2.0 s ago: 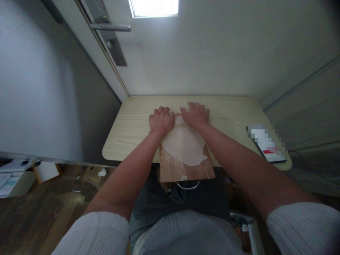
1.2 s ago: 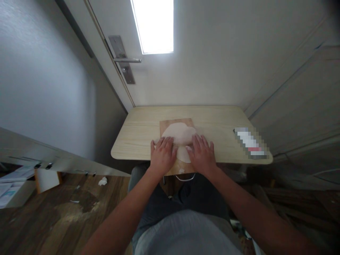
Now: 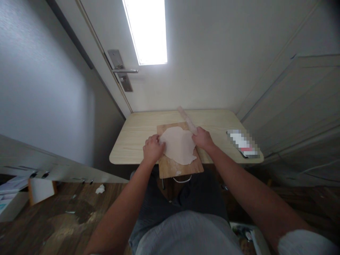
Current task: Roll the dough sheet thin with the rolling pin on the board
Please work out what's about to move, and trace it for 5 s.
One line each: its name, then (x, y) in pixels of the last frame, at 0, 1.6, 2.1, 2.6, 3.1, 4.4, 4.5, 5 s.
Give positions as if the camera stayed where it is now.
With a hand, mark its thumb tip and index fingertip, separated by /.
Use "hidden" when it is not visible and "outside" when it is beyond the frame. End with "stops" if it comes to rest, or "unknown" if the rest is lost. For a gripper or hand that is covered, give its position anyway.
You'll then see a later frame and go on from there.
wooden rolling pin: (191, 125) (195, 113) (175, 117) (178, 135) (175, 137) (176, 131) (176, 131) (176, 126)
left hand: (163, 144)/(159, 137) (168, 133)/(166, 135) (158, 144)/(158, 147) (160, 143)/(159, 145) (170, 134)/(169, 134) (172, 125)/(169, 126) (172, 125)/(169, 125) (170, 123)/(169, 124)
right hand: (195, 136)/(194, 134) (187, 131)/(191, 129) (179, 131)/(178, 127) (181, 141)/(186, 139) (178, 139)/(180, 137) (181, 123)/(182, 124) (181, 123)/(182, 123) (178, 121)/(183, 123)

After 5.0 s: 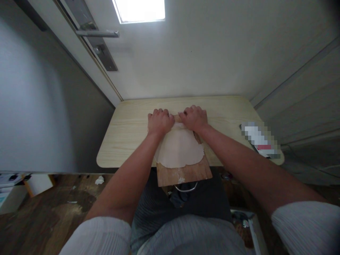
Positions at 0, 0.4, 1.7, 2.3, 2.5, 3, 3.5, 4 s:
wooden rolling pin: (177, 119) (177, 117) (176, 117) (179, 127) (182, 128) (170, 132) (169, 128) (165, 120)
left hand: (170, 115)/(168, 116) (170, 111)/(167, 115) (170, 109)/(167, 112) (174, 122)/(170, 118) (178, 129)/(172, 121) (164, 143)/(160, 137) (167, 131)/(158, 123) (162, 121)/(156, 119)
right hand: (180, 113)/(185, 114) (179, 109)/(185, 112) (179, 108)/(185, 108) (186, 119)/(186, 114) (189, 123)/(189, 116) (179, 121)/(181, 116) (173, 118)/(173, 112) (167, 113)/(170, 107)

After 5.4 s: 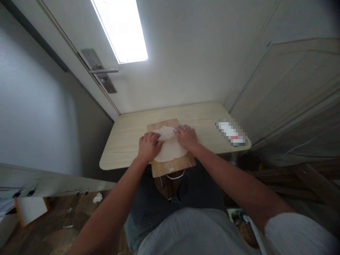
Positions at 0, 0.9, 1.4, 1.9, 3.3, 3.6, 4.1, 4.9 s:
wooden rolling pin: (167, 136) (177, 133) (177, 128) (176, 125) (177, 131) (179, 134) (180, 142) (182, 132)
left hand: (162, 142)/(160, 137) (175, 131)/(171, 125) (175, 124)/(172, 122) (173, 120)/(169, 121) (174, 123)/(171, 118) (175, 129)/(172, 123) (174, 145)/(173, 139) (168, 128)/(166, 125)
right hand: (175, 131)/(175, 131) (181, 127)/(183, 125) (180, 124)/(182, 125) (180, 123)/(184, 126) (182, 127)/(183, 123) (183, 134)/(185, 126) (185, 147)/(187, 140) (188, 139)/(189, 142)

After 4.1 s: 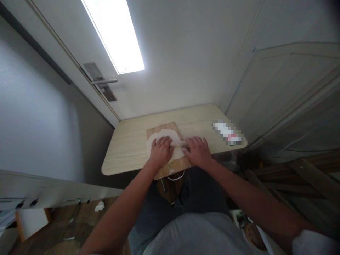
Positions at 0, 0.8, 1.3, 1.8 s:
wooden rolling pin: (179, 144) (180, 134) (180, 135) (171, 132)
left hand: (173, 148)/(172, 141) (167, 132)/(165, 129) (168, 133)/(168, 132) (161, 128)/(162, 128)
right hand: (184, 149)/(186, 142) (186, 141)/(187, 144) (185, 141)/(186, 144) (177, 140)/(178, 141)

